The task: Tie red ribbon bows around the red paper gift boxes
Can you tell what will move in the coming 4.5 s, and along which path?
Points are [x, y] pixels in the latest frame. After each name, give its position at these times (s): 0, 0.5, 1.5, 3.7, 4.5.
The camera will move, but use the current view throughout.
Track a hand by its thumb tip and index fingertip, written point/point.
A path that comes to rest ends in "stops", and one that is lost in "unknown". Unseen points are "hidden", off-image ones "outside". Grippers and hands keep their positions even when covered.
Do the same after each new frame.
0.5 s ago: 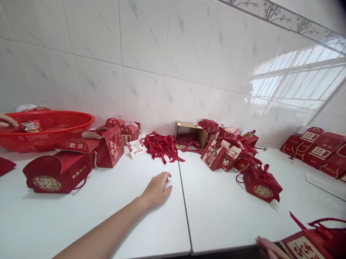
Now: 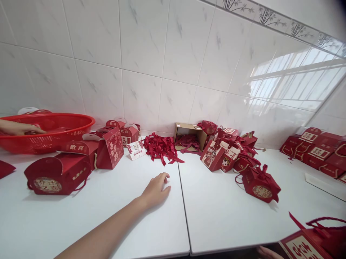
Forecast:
small white printed card: [136, 150] [136, 150] [140, 141] [204, 151] hidden
red floral gift box with gold characters: [110, 148] [110, 148] [110, 148] [113, 149] [181, 146]
left hand: [169, 186]/[170, 180] [169, 187]/[170, 181] [138, 146]/[136, 148] [119, 137]/[110, 132] [173, 126]/[134, 94]

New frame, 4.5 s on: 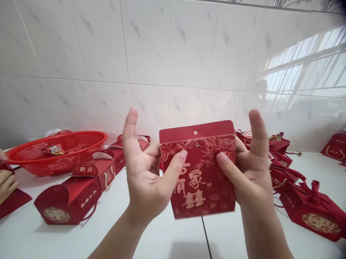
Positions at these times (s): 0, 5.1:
right hand: [221, 152]/[254, 111] [181, 227]/[183, 215]

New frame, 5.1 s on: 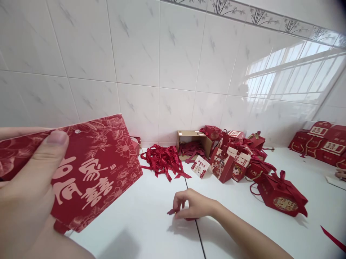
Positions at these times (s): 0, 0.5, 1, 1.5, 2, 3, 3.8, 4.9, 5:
red floral gift box with gold characters: hidden hidden [155, 210] [190, 233] [202, 230] [159, 188] [181, 185] [196, 174] [197, 174]
red strap handle with gold stud: [177, 213] [184, 178] [202, 191] [208, 213] [211, 201] [226, 191] [192, 182] [195, 172] [195, 168]
right hand: [175, 223]/[176, 212] [183, 162]/[183, 151] [201, 177]/[199, 178] [205, 209]/[202, 214] [209, 199]/[215, 204] [228, 172]/[231, 161] [197, 170]/[196, 171] [204, 160]/[215, 158] [207, 158]/[218, 156]

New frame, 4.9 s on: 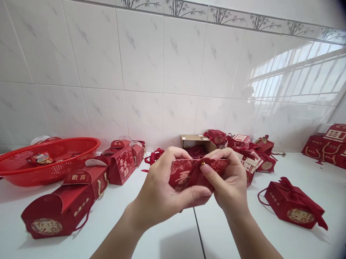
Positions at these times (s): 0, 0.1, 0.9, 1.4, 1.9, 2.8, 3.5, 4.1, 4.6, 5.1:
red floral gift box with gold characters: [195, 178] [196, 178] [188, 183] [191, 181] [196, 180] [202, 168] [206, 170] [202, 173] [212, 153] [210, 151]
red strap handle with gold stud: [194, 176] [194, 173] [160, 173] [182, 196] [184, 194] [190, 198] [186, 207] [185, 209] [188, 178] [183, 178]
left hand: [205, 186]/[190, 163] [196, 177]/[184, 157] [158, 166]/[144, 150] [189, 185]/[201, 181] [189, 186]/[202, 179] [192, 195]/[212, 188] [208, 242]/[214, 202] [207, 247]/[212, 204] unknown
right hand: [203, 165]/[213, 162] [205, 162]/[217, 161] [202, 191]/[212, 188] [202, 194]/[213, 192] [206, 191]/[216, 189] [212, 192]/[219, 210] [213, 190]/[223, 201] [214, 190]/[223, 202] [217, 174]/[219, 192] [208, 173]/[216, 199]

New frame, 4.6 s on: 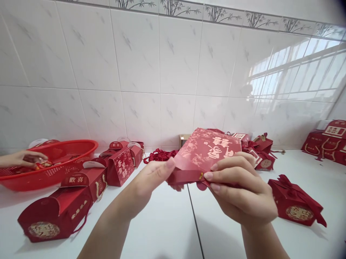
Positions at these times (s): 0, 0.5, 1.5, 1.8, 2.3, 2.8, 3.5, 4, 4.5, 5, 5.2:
red floral gift box with gold characters: [205, 153] [204, 151] [191, 134] [193, 131] [197, 129] [199, 131] [201, 132] [207, 132] [213, 132] [213, 129] [209, 128]
red strap handle with gold stud: [181, 179] [177, 179] [170, 176] [171, 179] [174, 180] [173, 172] [172, 170] [176, 171] [175, 172] [178, 171] [180, 167]
right hand: [210, 174]/[212, 192] [202, 173]/[210, 200] [193, 175]/[218, 129] [193, 172]/[225, 126] [197, 165]/[228, 129] [195, 158]/[208, 134] [190, 163]/[195, 141] [195, 161]/[204, 139] [198, 158]/[208, 138] [200, 156]/[207, 137] [195, 163]/[204, 137]

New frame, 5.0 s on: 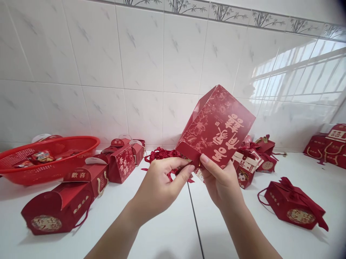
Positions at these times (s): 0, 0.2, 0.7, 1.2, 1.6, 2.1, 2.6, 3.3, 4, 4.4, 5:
red floral gift box with gold characters: [217, 128] [214, 127] [213, 130] [213, 131] [214, 131] [213, 129] [217, 128] [220, 129] [224, 127] [225, 125] [206, 134]
red strap handle with gold stud: [181, 169] [183, 166] [183, 165] [183, 167] [185, 170] [187, 166] [185, 168] [183, 169] [178, 172] stops
left hand: [193, 168]/[196, 178] [191, 165]/[193, 176] [191, 165]/[191, 180] [198, 168]/[195, 184] [199, 169]/[201, 180] [200, 172]/[206, 175] [195, 169]/[193, 174] [192, 167]/[190, 181] [193, 164]/[196, 175] [193, 164]/[195, 170] [192, 166]/[191, 176]
right hand: [204, 155]/[211, 136] [199, 162]/[208, 136] [197, 161]/[207, 143] [198, 161]/[208, 144] [198, 162]/[209, 145] [200, 161]/[209, 140] [202, 160]/[215, 134] [200, 161]/[219, 137] [200, 163]/[217, 136] [199, 161]/[205, 142] [198, 158]/[202, 141]

